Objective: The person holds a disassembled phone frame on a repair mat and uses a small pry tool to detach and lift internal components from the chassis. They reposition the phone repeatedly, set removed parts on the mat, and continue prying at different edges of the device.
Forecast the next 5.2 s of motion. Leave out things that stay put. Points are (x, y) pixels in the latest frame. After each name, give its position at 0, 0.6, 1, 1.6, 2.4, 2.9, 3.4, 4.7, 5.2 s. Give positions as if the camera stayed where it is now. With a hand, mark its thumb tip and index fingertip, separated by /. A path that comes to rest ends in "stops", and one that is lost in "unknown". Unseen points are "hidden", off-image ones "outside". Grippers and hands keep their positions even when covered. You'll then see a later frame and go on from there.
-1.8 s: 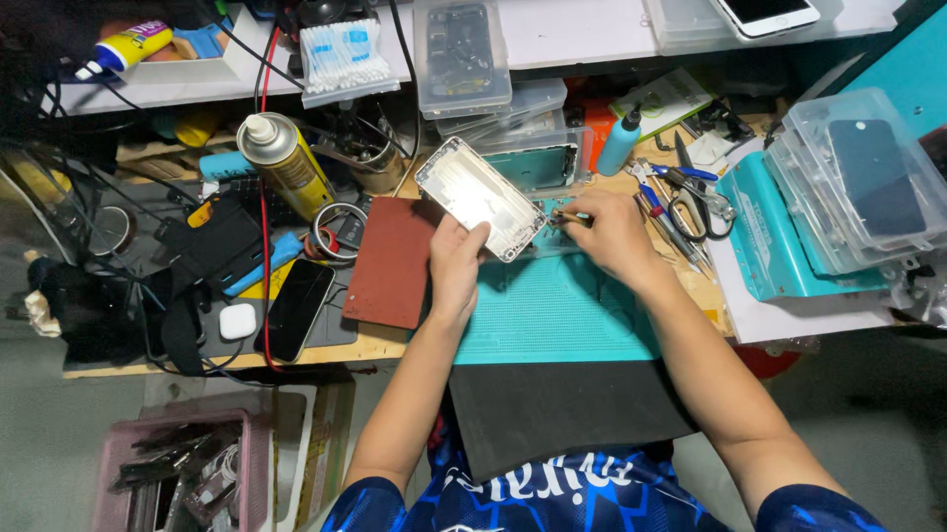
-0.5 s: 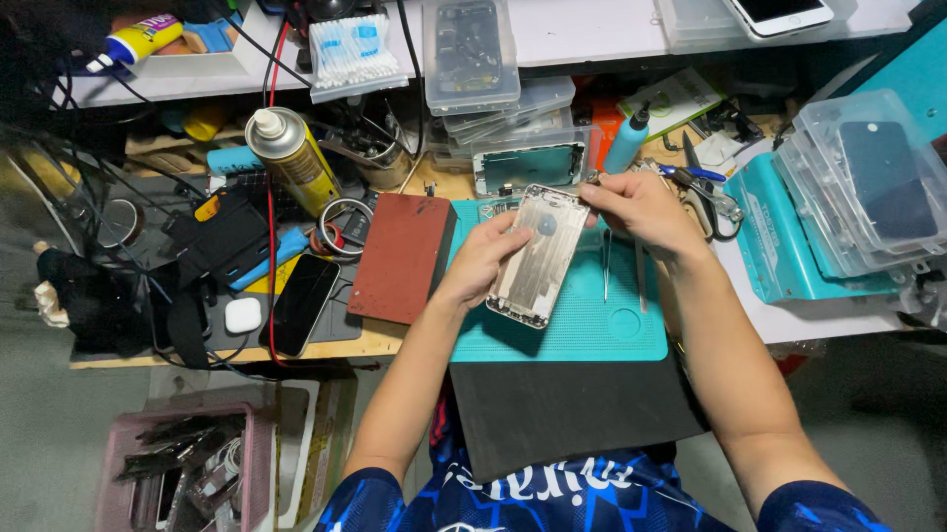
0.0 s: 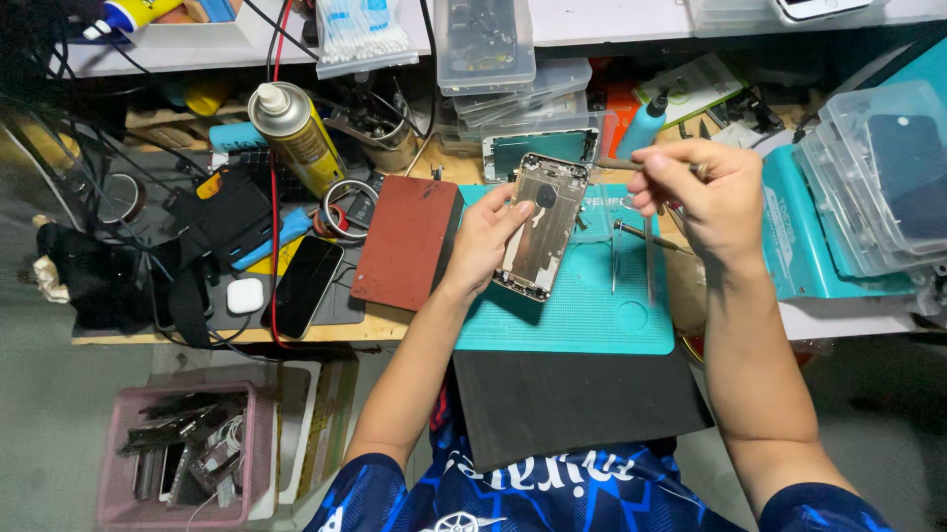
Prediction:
silver phone chassis: (542, 226) (540, 204) (546, 214) (550, 218) (560, 203) (586, 199) (593, 192) (579, 197) (583, 192)
slim metal pry tool: (669, 166) (592, 181) (565, 209) (555, 212) (563, 202) (592, 198) (611, 199) (594, 195) (597, 188)
left hand: (526, 205)/(538, 188) (506, 205)/(525, 179) (524, 204)/(537, 185) (523, 206)/(533, 182) (531, 193)/(539, 171) (558, 186)/(566, 164) (567, 178)/(576, 156) (553, 183)/(566, 165) (556, 178)/(566, 158)
right hand: (659, 157)/(645, 158) (590, 188)/(587, 175) (556, 214)/(554, 195) (552, 219)/(550, 203) (555, 206)/(558, 189) (585, 201)/(587, 182) (596, 196)/(594, 177) (582, 194)/(580, 181) (586, 192)/(589, 173)

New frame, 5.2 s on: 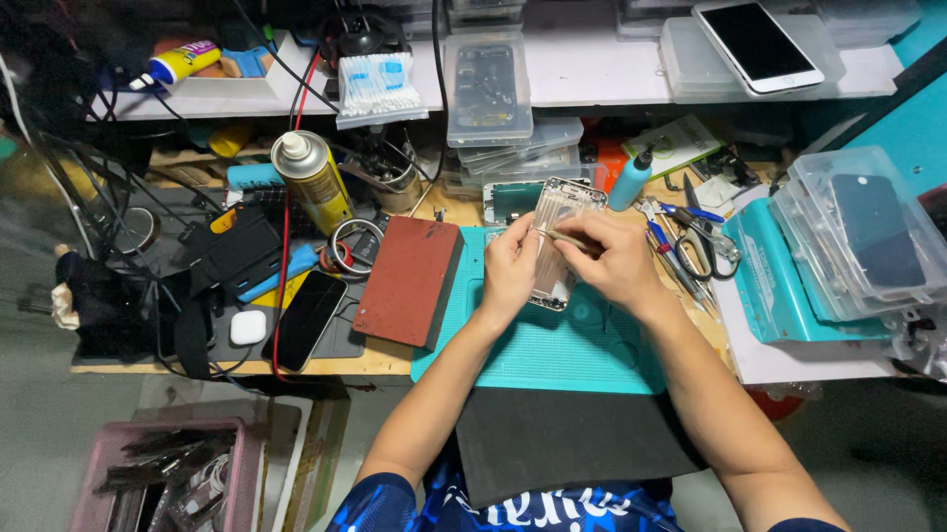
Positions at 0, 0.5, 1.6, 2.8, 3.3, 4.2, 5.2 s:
silver phone chassis: (561, 242) (561, 243) (560, 241) (507, 227) (533, 226) (562, 227) (561, 232)
slim metal pry tool: (571, 239) (577, 241) (585, 238) (597, 217) (619, 208) (568, 236) (566, 240)
left hand: (536, 229)/(546, 212) (539, 232)/(549, 212) (536, 234)/(542, 212) (481, 232)/(486, 206) (514, 235)/(515, 209) (530, 226)/(537, 211) (531, 227)/(534, 214)
right hand: (561, 243)/(564, 226) (565, 246)/(565, 228) (577, 244)/(571, 233) (583, 228)/(580, 229) (607, 219)/(608, 211) (563, 241)/(565, 227) (557, 243)/(561, 229)

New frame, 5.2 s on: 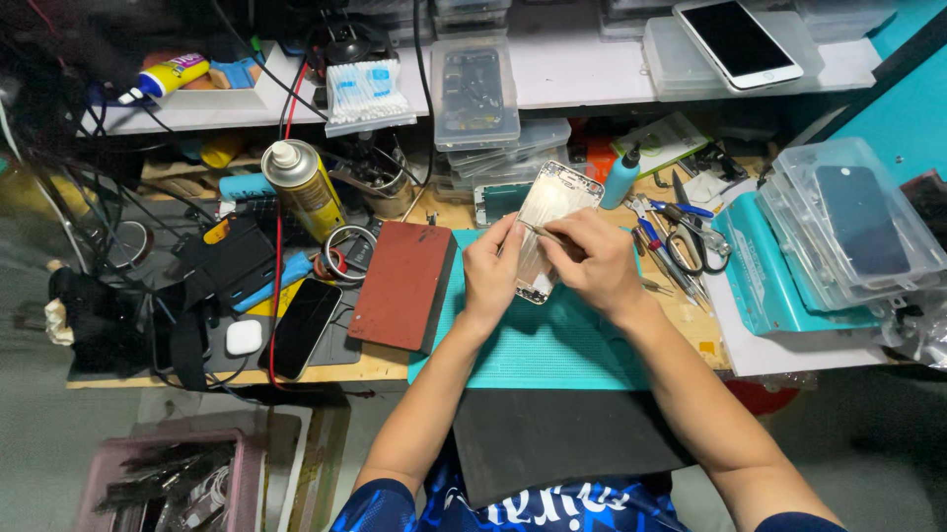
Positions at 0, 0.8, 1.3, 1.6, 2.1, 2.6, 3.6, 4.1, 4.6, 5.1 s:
silver phone chassis: (550, 231) (568, 230) (569, 232) (563, 233) (554, 224) (557, 224) (561, 226) (556, 227) (542, 227) (490, 219)
slim metal pry tool: (555, 238) (582, 238) (585, 238) (577, 241) (569, 235) (572, 236) (576, 235) (571, 238) (585, 230) (606, 208)
left hand: (519, 226)/(522, 212) (540, 224)/(548, 211) (539, 225)/(548, 212) (536, 226)/(543, 215) (525, 223)/(529, 208) (527, 224)/(532, 211) (530, 225)/(535, 212) (527, 227)/(534, 215) (511, 225)/(521, 213) (451, 225)/(470, 205)
right hand: (546, 241)/(549, 227) (571, 239)/(572, 222) (570, 239)/(570, 226) (566, 239)/(565, 227) (555, 236)/(549, 233) (561, 234)/(554, 230) (564, 236)/(558, 227) (561, 241)/(556, 229) (576, 232)/(566, 221) (584, 219)/(576, 205)

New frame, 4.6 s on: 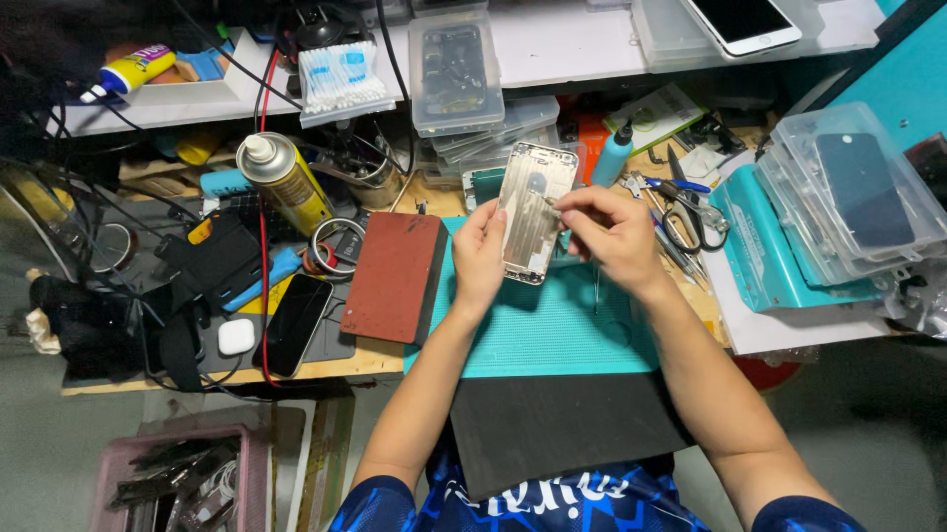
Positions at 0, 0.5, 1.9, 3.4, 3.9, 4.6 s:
silver phone chassis: (533, 211) (479, 206) (537, 215) (545, 220) (552, 216) (545, 208)
slim metal pry tool: (577, 214) (599, 190) (543, 228) (552, 233) (566, 232) (555, 227)
left hand: (501, 212)/(510, 198) (438, 214)/(457, 191) (497, 222)/(509, 198) (509, 224)/(516, 201) (519, 220)/(527, 197) (512, 213)/(515, 188)
right hand: (567, 216)/(557, 206) (576, 202)/(567, 188) (539, 230)/(541, 217) (537, 233)/(539, 221) (548, 234)/(552, 223) (539, 225)/(541, 215)

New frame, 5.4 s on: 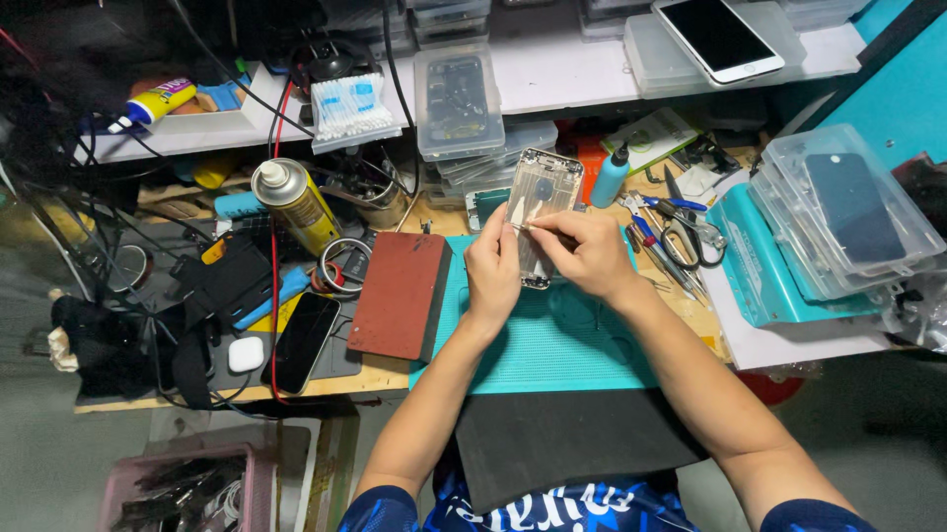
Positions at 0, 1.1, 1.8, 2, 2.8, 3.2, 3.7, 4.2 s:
silver phone chassis: (539, 217) (529, 226) (534, 228) (531, 228) (530, 230) (529, 232) (504, 232) (458, 247)
slim metal pry tool: (550, 232) (535, 244) (538, 244) (539, 245) (536, 247) (535, 248) (553, 250) (558, 264)
left hand: (508, 224)/(510, 199) (500, 236)/(503, 210) (506, 242)/(509, 212) (505, 242)/(508, 213) (503, 244)/(506, 216) (502, 246)/(505, 216) (480, 248)/(480, 218) (438, 267)/(438, 233)
right hand: (536, 234)/(534, 222) (527, 247)/(525, 233) (530, 247)/(529, 236) (529, 250)/(528, 232) (536, 254)/(526, 241) (537, 254)/(524, 245) (545, 253)/(532, 248) (552, 256)/(535, 246)

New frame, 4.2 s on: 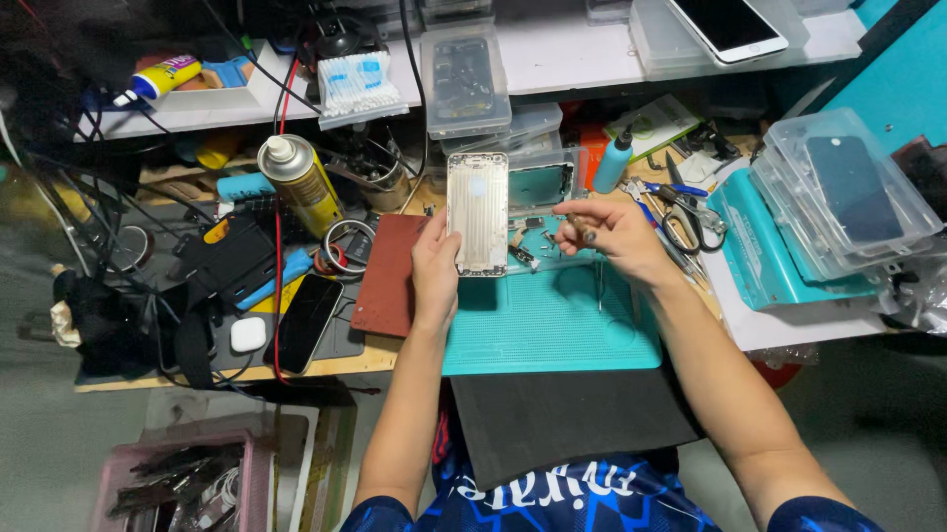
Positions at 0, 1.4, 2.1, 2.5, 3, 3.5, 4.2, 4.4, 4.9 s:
silver phone chassis: (478, 214) (559, 194) (584, 187) (580, 189) (576, 189) (569, 186) (554, 188) stops
slim metal pry tool: (580, 229) (585, 211) (579, 207) (578, 211) (573, 209) (568, 208) (555, 204) stops
left hand: (459, 234)/(458, 201) (524, 202)/(534, 184) (546, 201)/(551, 176) (543, 204)/(549, 179) (542, 205)/(545, 177) (533, 200)/(539, 172) (522, 200)/(527, 171) stops
right hand: (575, 221)/(557, 212) (582, 215)/(583, 198) (576, 212)/(579, 197) (573, 217)/(574, 201) (571, 215)/(572, 200) (558, 208)/(561, 201) (545, 206)/(546, 197) stops

